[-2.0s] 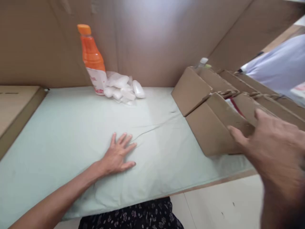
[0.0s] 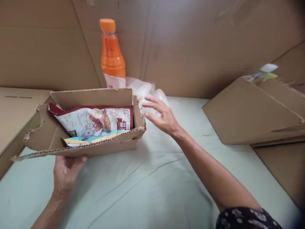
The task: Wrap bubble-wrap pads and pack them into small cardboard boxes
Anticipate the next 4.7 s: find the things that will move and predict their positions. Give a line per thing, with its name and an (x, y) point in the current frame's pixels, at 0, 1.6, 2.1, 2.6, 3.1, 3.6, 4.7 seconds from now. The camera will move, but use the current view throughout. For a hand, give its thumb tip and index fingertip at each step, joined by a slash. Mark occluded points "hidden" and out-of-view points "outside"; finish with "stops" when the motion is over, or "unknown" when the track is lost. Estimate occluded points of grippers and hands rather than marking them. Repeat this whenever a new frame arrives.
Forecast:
small cardboard box with flat snack pouches: (86, 127) (95, 128) (89, 107) (97, 103) (102, 103) (109, 102) (104, 101)
bubble-wrap strip: hidden (186, 158) (186, 158) (186, 158) (186, 158) (186, 158) (151, 209)
right hand: (143, 115)/(139, 108) (148, 155)/(146, 135) (126, 123)/(125, 110) (130, 121)/(130, 109) (166, 153)/(162, 143) (134, 125)/(135, 108) outside

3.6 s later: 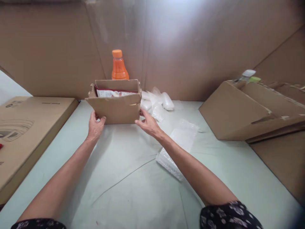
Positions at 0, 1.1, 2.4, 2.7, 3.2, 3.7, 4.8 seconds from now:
bubble-wrap strip: (177, 148) (147, 177) (155, 166) (155, 177) (155, 174) (150, 171) hidden
left hand: (105, 115)/(100, 109) (135, 187)/(132, 165) (147, 181)/(150, 177) (143, 185)/(149, 177) (142, 177)/(138, 159) (124, 145)/(123, 126) (91, 109)/(80, 95)
right hand: (136, 121)/(137, 108) (167, 208)/(160, 197) (158, 191)/(156, 180) (161, 189)/(155, 182) (160, 181)/(155, 170) (157, 173)/(155, 171) (138, 82)/(137, 82)

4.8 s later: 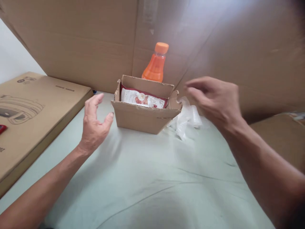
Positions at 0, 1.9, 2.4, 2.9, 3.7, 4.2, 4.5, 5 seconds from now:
small cardboard box with flat snack pouches: (144, 107) (58, 73) (69, 79) stops
small cardboard box with a white carton: (281, 137) (281, 137) (281, 137) (281, 137) (281, 137) (129, 132) (115, 122) (125, 124)
left hand: (114, 114)/(107, 95) (64, 96)/(21, 79) (99, 154)/(97, 136) (145, 205)/(149, 184) outside/(156, 202) (125, 176)/(116, 164) (120, 148)/(109, 142) (121, 146)/(115, 139)
right hand: (183, 93)/(179, 93) (101, 139)/(96, 134) (95, 152)/(96, 141) (224, 197)/(221, 181) unknown

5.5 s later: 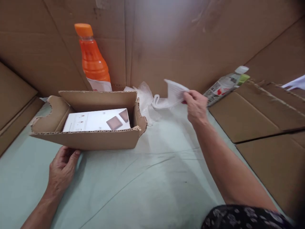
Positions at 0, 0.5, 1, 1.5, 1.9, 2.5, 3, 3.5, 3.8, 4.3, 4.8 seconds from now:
long bubble-wrap sheet: (175, 93) (258, 124) (138, 190) (135, 196) (129, 211) outside outside (144, 225) (145, 210) (147, 197) (150, 179)
short bubble-wrap sheet: (158, 102) (158, 102) (158, 102) (180, 135) (181, 174) (152, 174) (153, 169) (158, 148) stops
left hand: (79, 150)/(76, 146) (60, 170)/(28, 154) (133, 205)/(116, 171) (132, 221)/(129, 198) outside/(122, 215) outside outside outside outside/(133, 203) outside/(143, 209) (139, 198)/(136, 163)
right hand: (180, 94)/(177, 95) outside (170, 146)/(165, 136) (187, 128)/(188, 132) (166, 168)/(170, 166) (147, 150)/(144, 141) (156, 209)/(150, 202) (168, 202)/(167, 187) (165, 186)/(164, 171) (160, 199)/(151, 192) (156, 208)/(150, 194)

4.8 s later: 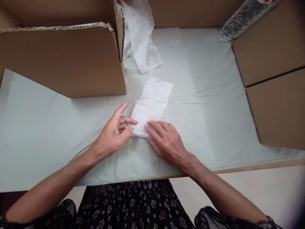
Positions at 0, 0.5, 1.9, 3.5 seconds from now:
long bubble-wrap sheet: (145, 120) (149, 123) (133, 138) outside
short bubble-wrap sheet: (157, 92) (152, 99) hidden hidden
left hand: (132, 129)/(130, 105) (139, 129)/(145, 108) (133, 143)/(123, 119) (89, 60)/(105, 66)
right hand: (149, 137)/(143, 129) (164, 133)/(160, 123) (145, 147)/(141, 134) outside

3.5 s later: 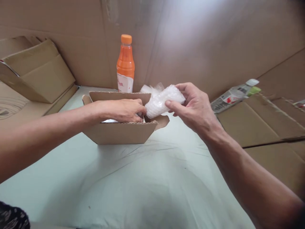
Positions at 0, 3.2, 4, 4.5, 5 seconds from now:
small cardboard box with a white carton: (123, 121) outside (43, 115) stops
small cardboard box with red snack packets: (260, 121) hidden (273, 130) (243, 138) (182, 154)
left hand: (143, 119)/(145, 120) (13, 140)/outside (130, 156)/(129, 144) (130, 157)/(129, 144) (145, 182)/(137, 153)
right hand: (167, 102)/(169, 92) (81, 139)/(77, 134) (264, 123)/(284, 115) (247, 136)/(247, 136) unknown

